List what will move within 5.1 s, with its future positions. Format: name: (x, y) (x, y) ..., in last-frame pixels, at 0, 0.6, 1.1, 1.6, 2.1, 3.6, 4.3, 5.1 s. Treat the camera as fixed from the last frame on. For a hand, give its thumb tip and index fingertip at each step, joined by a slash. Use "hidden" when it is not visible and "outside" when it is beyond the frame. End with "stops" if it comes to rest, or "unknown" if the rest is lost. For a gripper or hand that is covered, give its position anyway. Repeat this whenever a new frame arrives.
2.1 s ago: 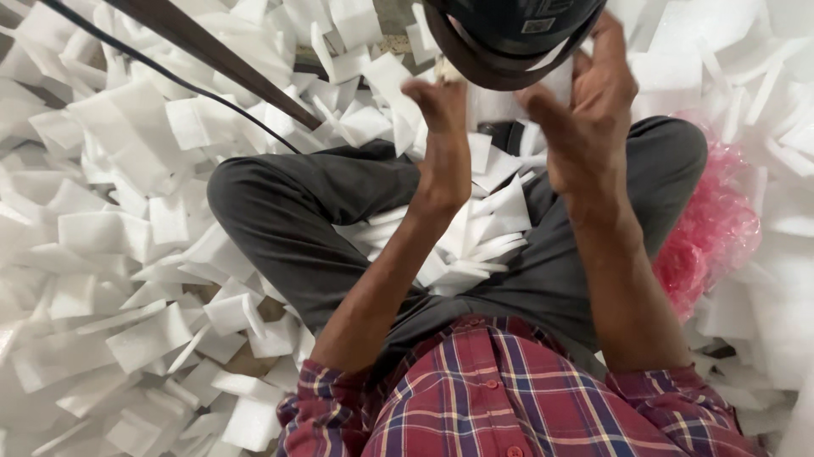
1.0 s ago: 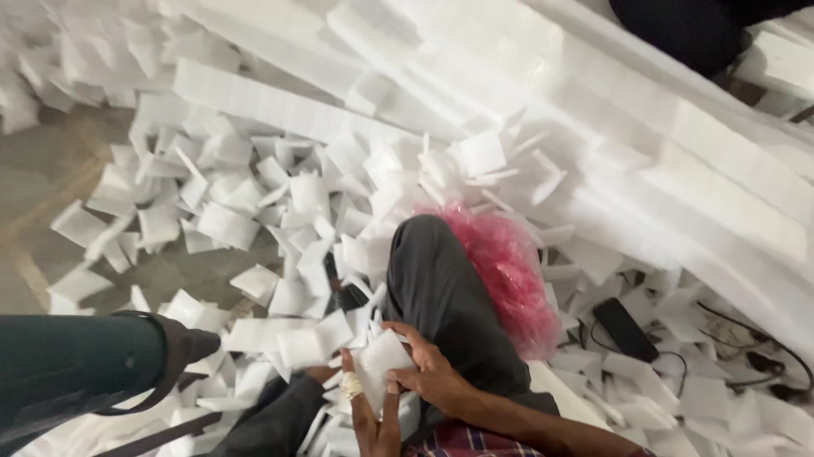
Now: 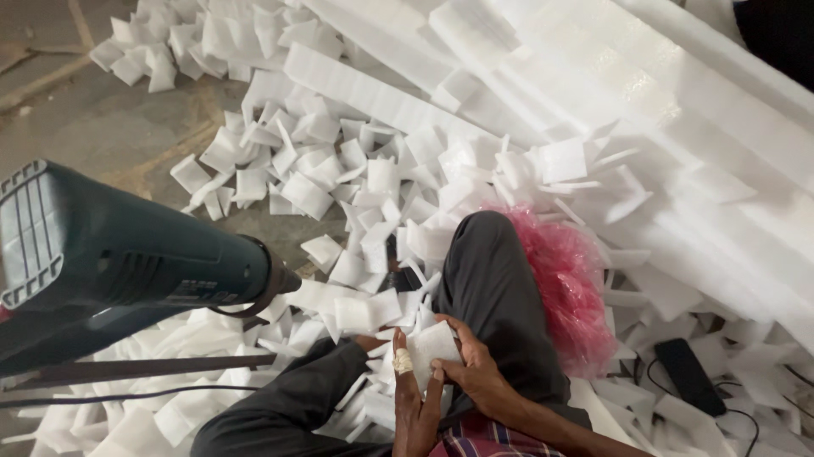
white foam corner piece: (430, 352) (415, 351) (376, 359) (385, 363) (386, 361) (370, 309) (413, 336) (396, 352)
left hand: (436, 368)/(399, 334) (382, 413)/(353, 346) (352, 390)/(326, 354) (356, 386)/(322, 355) (365, 384)/(335, 350) (382, 328)/(326, 308) (421, 357)/(379, 329) (408, 380)/(355, 339)
right hand: (435, 362)/(435, 320) (444, 356)/(440, 317) (413, 404)/(399, 365) (403, 360)/(390, 320) (392, 345)/(379, 323) (363, 296)/(354, 290) (408, 322)/(399, 318) (413, 313)/(400, 312)

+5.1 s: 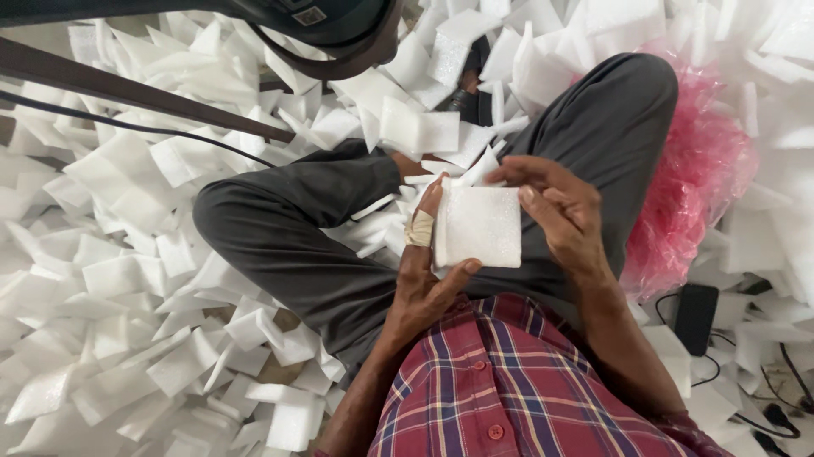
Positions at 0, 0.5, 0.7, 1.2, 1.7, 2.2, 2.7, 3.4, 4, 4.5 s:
white foam corner piece: (480, 226) (461, 223) (465, 212) (430, 159) (397, 110) (477, 208) (474, 204) hidden hidden hidden
L-shaped white foam piece: (420, 129) (420, 129) (420, 129) (420, 129) (420, 129) (420, 129) (420, 129) (420, 129) (420, 129) (456, 92)
left hand: (478, 262)/(439, 187) (461, 258)/(420, 188) (463, 247)/(426, 193) (376, 177)/(395, 154) (356, 125)/(380, 113) (434, 206)/(450, 204) (410, 207)/(447, 203) (415, 185)/(432, 185) (444, 195)/(414, 150) (451, 176)/(445, 152)
right hand: (521, 192)/(508, 183) (491, 240)/(479, 231) (498, 228)/(482, 217) (458, 161)/(455, 122) (445, 102)/(432, 64) (517, 197)/(518, 155) (504, 196)/(489, 160) outside (515, 40)/outside (485, 77)/(465, 39)

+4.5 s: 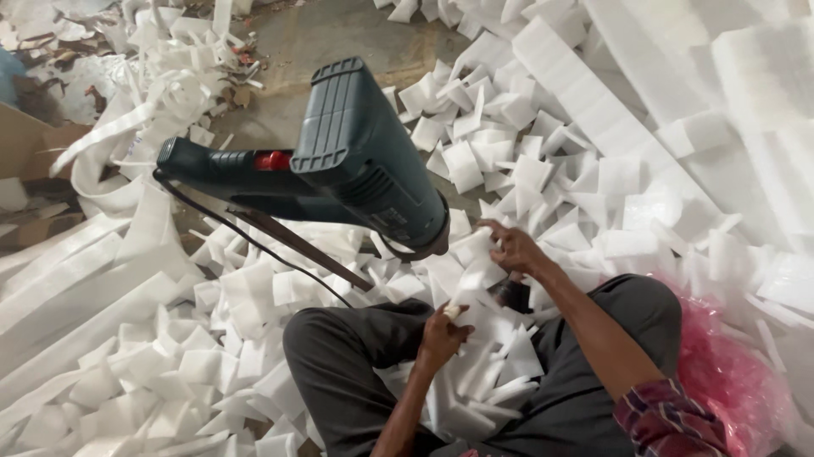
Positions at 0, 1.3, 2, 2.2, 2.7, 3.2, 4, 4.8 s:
L-shaped white foam piece: (476, 260) (457, 305) (440, 325) (436, 319) (404, 238) (425, 251) (439, 304) (408, 331)
left hand: (467, 325)/(463, 305) (389, 334)/(381, 325) (432, 332)/(434, 320) (412, 317)/(427, 305) (376, 224)/(415, 219) (407, 246)/(425, 245) (414, 311)/(430, 298) (416, 333)/(412, 312)
right hand: (496, 251)/(482, 225) (485, 305)/(487, 295) (473, 324)/(478, 297) (479, 317)/(494, 272) (465, 236)/(483, 192) (456, 263)/(470, 221) (477, 300)/(463, 279) (450, 323)/(451, 293)

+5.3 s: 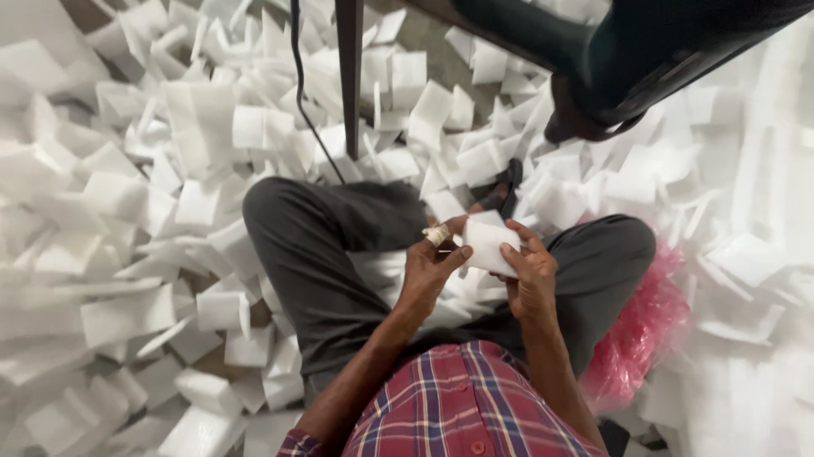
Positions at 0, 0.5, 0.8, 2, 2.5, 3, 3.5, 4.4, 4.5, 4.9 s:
L-shaped white foam piece: (491, 248) (570, 177) (536, 219) (503, 270) (507, 271) (529, 256) (534, 253) (545, 264) (553, 267) (550, 290)
black power cord: (301, 102) (301, 102) (301, 102) (264, 41) (290, 69) (300, 74) (318, 79) (360, 91) stops
left hand: (475, 250)/(468, 219) (542, 184)/(539, 152) (514, 222)/(513, 196) (300, 98)/(294, 80) (282, 71)/(292, 63) (262, 46)/(273, 37) (259, 35)/(267, 30) (493, 260)/(485, 233) (485, 256)/(479, 233) (469, 262)/(478, 235)
right hand: (505, 245)/(510, 220) (581, 171)/(590, 150) (548, 215)/(554, 192) (521, 258)/(514, 240) (527, 260)/(519, 243) (561, 257)/(557, 242) (566, 257)/(562, 241) (576, 272)/(576, 249) (582, 277)/(583, 248) (567, 293)/(579, 265)

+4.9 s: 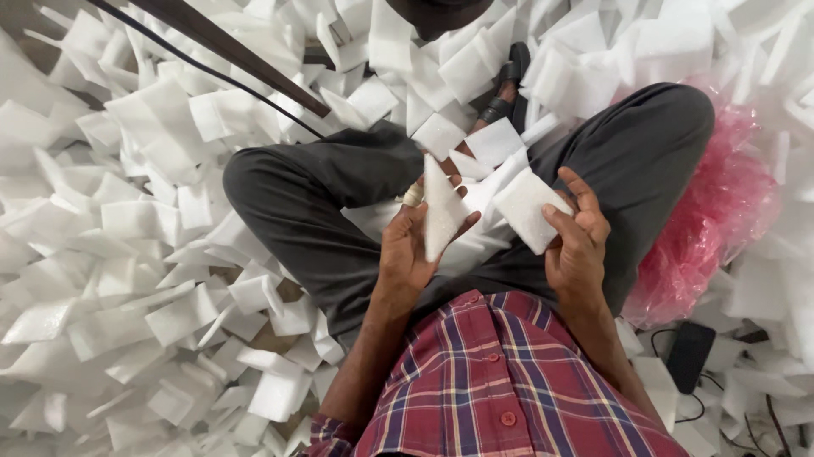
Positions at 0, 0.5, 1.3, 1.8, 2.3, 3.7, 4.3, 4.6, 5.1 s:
L-shaped white foam piece: (532, 209) (510, 213) (507, 212) (500, 216) (494, 220) (487, 195) (473, 145) (459, 73) (450, 116)
flat white foam square: (440, 209) (448, 212) (466, 221) (452, 226) (453, 226) (447, 194) (429, 154) (414, 84) (419, 123)
left hand: (426, 208)/(434, 173) (446, 235)/(437, 182) (457, 231)/(460, 216) (459, 230)/(443, 221) (460, 226)/(446, 201) (452, 225)/(434, 160) (362, 164)/(401, 110) (333, 87)/(381, 47) (391, 128)/(396, 90)
right hand: (548, 210)/(562, 172) (518, 221)/(537, 176) (503, 228)/(541, 167) (493, 228)/(528, 166) (489, 232)/(523, 170) (491, 207)/(511, 145) (477, 161)/(503, 91) (460, 79)/(475, 17) (448, 133)/(462, 70)

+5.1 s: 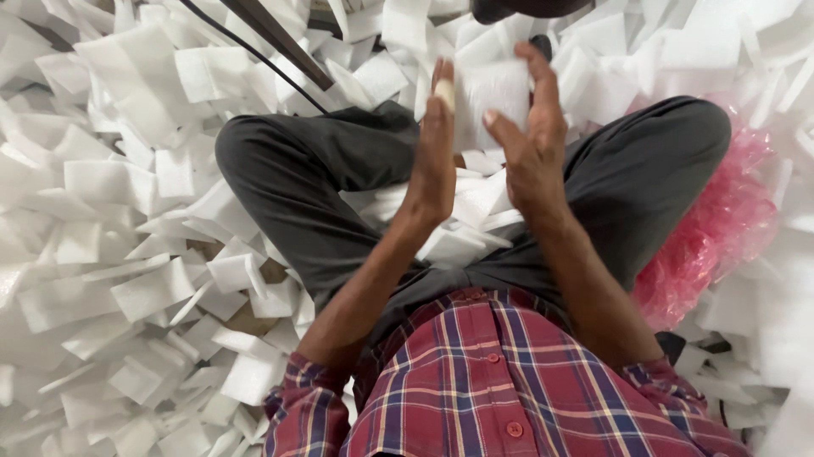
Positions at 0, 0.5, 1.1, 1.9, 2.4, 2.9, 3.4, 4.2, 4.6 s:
L-shaped white foam piece: (493, 102) (478, 200) (493, 199) (503, 197) (509, 196) (502, 182) (525, 41) (485, 167) (486, 168)
flat white foam square: (458, 104) (449, 200) (456, 199) (453, 168) (464, 180) (462, 176) (479, 28) (455, 168) (456, 168)
left hand: (429, 106)/(436, 65) (425, 208)/(434, 162) (410, 205)/(445, 156) (460, 202)/(446, 140) (466, 205)/(458, 145) (431, 183)/(444, 132) (401, 18)/outside (491, 197)/(442, 132) (496, 202)/(447, 133)
right hand: (491, 120)/(517, 52) (477, 208)/(498, 157) (500, 213)/(527, 150) (517, 218)/(543, 150) (519, 200)/(540, 146) (513, 167)/(513, 136) outside (487, 148)/(488, 129) (490, 150)/(490, 131)

